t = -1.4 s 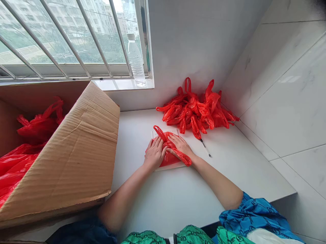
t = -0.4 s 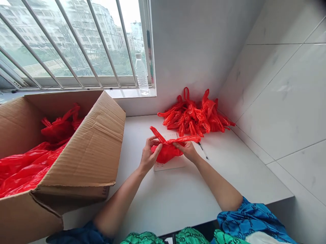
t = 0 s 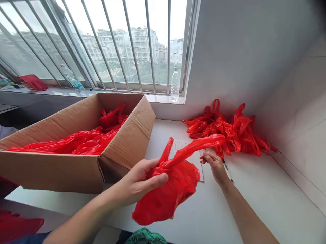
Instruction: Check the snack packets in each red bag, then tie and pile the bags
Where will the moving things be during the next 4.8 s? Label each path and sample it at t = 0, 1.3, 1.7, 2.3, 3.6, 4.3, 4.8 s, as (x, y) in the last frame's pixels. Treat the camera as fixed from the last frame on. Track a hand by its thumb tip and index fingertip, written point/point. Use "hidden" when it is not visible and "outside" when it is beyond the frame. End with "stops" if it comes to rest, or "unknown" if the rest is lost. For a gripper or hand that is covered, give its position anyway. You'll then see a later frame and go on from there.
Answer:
red plastic bag of snacks: (167, 188) hidden (116, 127) (116, 127) (116, 127) hidden hidden
red plastic bag of snacks: hidden hidden hidden (213, 125) (191, 157) (193, 156) (190, 151)
right hand: (205, 154)/(200, 160) (192, 160)/(192, 164) (194, 156)/(193, 160) (209, 125)/(215, 120) (199, 154)/(203, 156) (201, 154)/(198, 152) (210, 151)/(207, 151)

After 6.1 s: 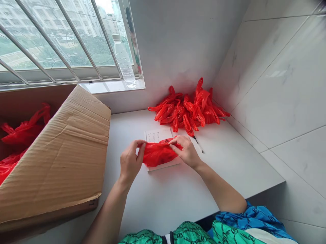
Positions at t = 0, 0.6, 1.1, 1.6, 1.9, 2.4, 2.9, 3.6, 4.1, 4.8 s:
red plastic bag of snacks: (159, 153) (161, 148) (158, 159) (166, 148) (159, 158) (163, 158) (161, 156) (160, 155) (161, 156) (163, 156)
left hand: (144, 145)/(146, 145) (127, 142)/(128, 139) (129, 170)/(135, 178) (165, 160)/(166, 157) (152, 164)/(146, 155) (155, 161)/(155, 150) (145, 150)/(144, 145) (154, 157)/(154, 146) (157, 159)/(157, 148) (158, 162)/(156, 162)
right hand: (171, 145)/(170, 146) (187, 133)/(189, 134) (173, 152)/(171, 152) unknown

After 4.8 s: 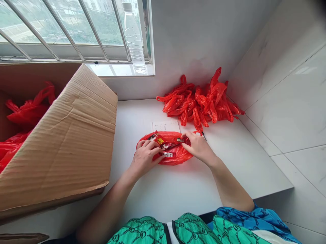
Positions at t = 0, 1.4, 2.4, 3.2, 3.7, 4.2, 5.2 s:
left hand: (164, 154)/(162, 154) (158, 149)/(162, 143) (161, 149)/(163, 141) (161, 151)/(163, 151) (164, 150)/(163, 152) unknown
right hand: (184, 144)/(181, 141) (176, 145)/(170, 139) (171, 145)/(167, 148) (168, 142)/(166, 139) (171, 142)/(171, 136) (172, 140)/(169, 136) (172, 140)/(177, 149)

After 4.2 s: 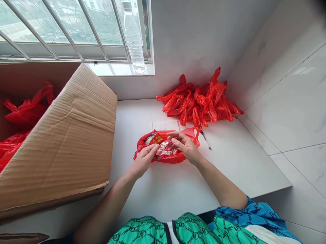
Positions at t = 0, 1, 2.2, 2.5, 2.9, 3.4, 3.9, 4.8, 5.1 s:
red plastic bag of snacks: (165, 147) (165, 147) (169, 146) (168, 138) (178, 149) (175, 143) (172, 147) stops
right hand: (172, 140)/(169, 136) (172, 140)/(177, 149) (203, 122)/(203, 125) (229, 95)/(218, 94) (172, 136)/(175, 108) (186, 107)/(175, 111) (173, 127)/(176, 125) (190, 151)/(191, 131) (166, 145)/(167, 123)

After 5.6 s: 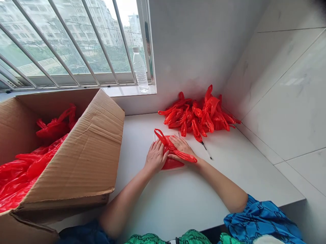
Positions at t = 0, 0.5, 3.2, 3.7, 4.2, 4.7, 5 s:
red plastic bag of snacks: (172, 155) (172, 155) (21, 177) (46, 146) stops
left hand: (168, 151)/(167, 143) (168, 151)/(167, 143) (50, 144)/(27, 143) unknown

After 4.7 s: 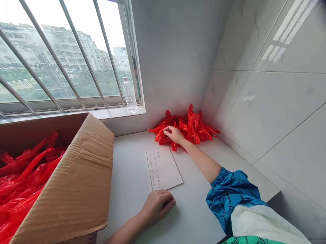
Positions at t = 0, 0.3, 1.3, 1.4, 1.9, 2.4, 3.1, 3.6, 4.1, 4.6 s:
red plastic bag of snacks: (164, 130) (164, 130) (166, 133) (165, 135) (161, 177) (165, 181) (160, 172) (162, 168) (164, 168) (165, 170)
left hand: (174, 202)/(174, 206) (173, 203)/(174, 208) (173, 205)/(173, 208) (173, 206)/(173, 208) (171, 198)/(171, 201) (163, 177)/(162, 175) (152, 174)/(152, 169) (144, 171)/(145, 170) (148, 172)/(149, 171) (146, 177)/(152, 177)
right hand: (165, 132)/(164, 131) (162, 126)/(164, 123) (160, 133)/(162, 131) (161, 129)/(161, 128) (168, 164)/(166, 164) (166, 176)/(160, 170) (168, 173)/(168, 166) (178, 156)/(179, 158) (181, 155)/(185, 159) (176, 169)/(174, 168)

